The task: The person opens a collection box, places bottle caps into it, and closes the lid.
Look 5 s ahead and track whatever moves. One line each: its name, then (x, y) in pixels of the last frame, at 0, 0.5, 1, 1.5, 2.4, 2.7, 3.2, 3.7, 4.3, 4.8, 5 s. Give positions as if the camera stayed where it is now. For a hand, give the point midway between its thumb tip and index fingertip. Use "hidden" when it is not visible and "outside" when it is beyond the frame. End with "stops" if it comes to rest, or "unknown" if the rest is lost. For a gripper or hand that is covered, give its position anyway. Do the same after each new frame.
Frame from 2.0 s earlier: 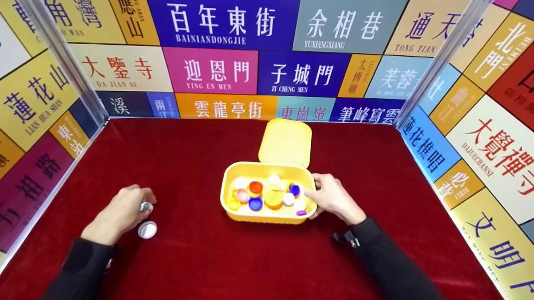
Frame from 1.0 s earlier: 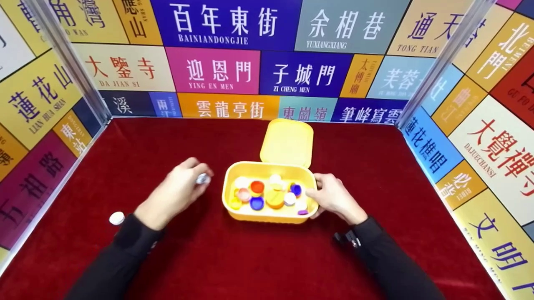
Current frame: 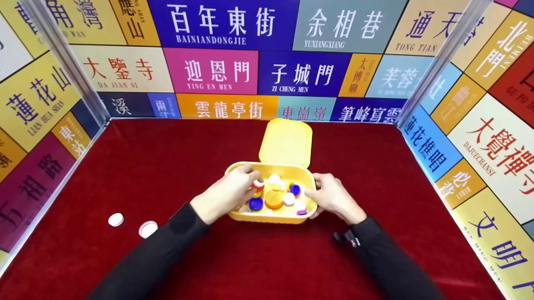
small white bottle cap: (116, 219) (116, 219) (116, 219) (116, 219) hidden hidden hidden hidden (153, 187) (202, 175) (219, 177)
left hand: (263, 182) (260, 182) (251, 183) (232, 178) (170, 189) (145, 199) (130, 209) (136, 205) (167, 181) (215, 169) (232, 171)

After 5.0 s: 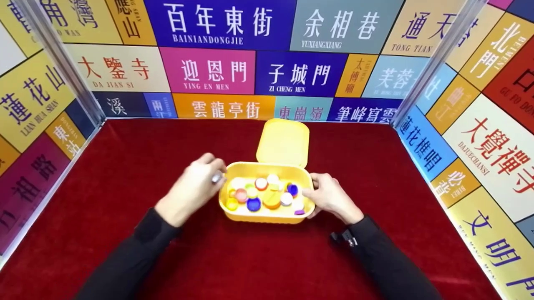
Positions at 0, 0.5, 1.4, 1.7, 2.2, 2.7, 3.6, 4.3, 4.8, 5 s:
small white bottle cap: (217, 178) (243, 191) (243, 193) stops
wide white bottle cap: (145, 230) (145, 230) (145, 230) (145, 230) hidden hidden (148, 225) (173, 196) (221, 179) (234, 181)
left hand: (230, 171) (255, 187) (254, 187) (248, 186) (218, 181) (186, 197) (159, 224) (189, 191) (235, 175) (246, 177)

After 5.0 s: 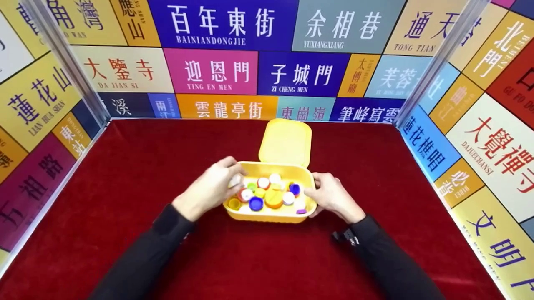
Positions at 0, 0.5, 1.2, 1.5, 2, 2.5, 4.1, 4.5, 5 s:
wide white bottle cap: (236, 180) (247, 181) (248, 181) (246, 181) (246, 181) (246, 181) hidden hidden hidden
yellow plastic box: (269, 193) (269, 193) (269, 193) (269, 193) (269, 193) (265, 191) (255, 190) (264, 190) (263, 191)
left hand: (249, 176) (258, 178) (258, 178) (252, 168) (235, 173) (232, 178) (221, 179) (229, 180) (228, 182)

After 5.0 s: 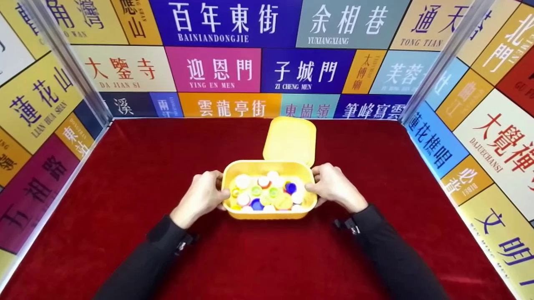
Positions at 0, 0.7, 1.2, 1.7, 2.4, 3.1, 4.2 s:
yellow plastic lid: (290, 142) (290, 142) (289, 142) (290, 141) (308, 120) (291, 131) (281, 153)
left hand: (234, 182) (232, 181) (234, 182) (233, 183) (234, 183) (256, 163) (252, 164)
right hand: (310, 181) (320, 144) (310, 142) (311, 145) (320, 130) (306, 142) (322, 140)

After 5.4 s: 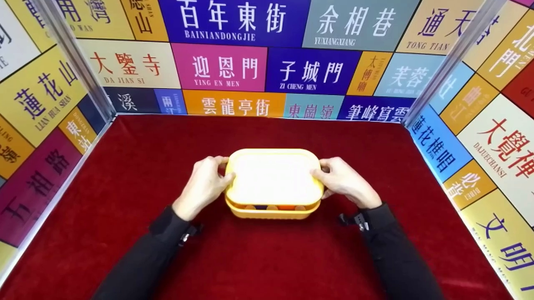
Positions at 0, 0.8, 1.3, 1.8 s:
left hand: (237, 163) (237, 171) (237, 172) (268, 173)
right hand: (314, 171) (315, 182) (314, 179) (295, 172)

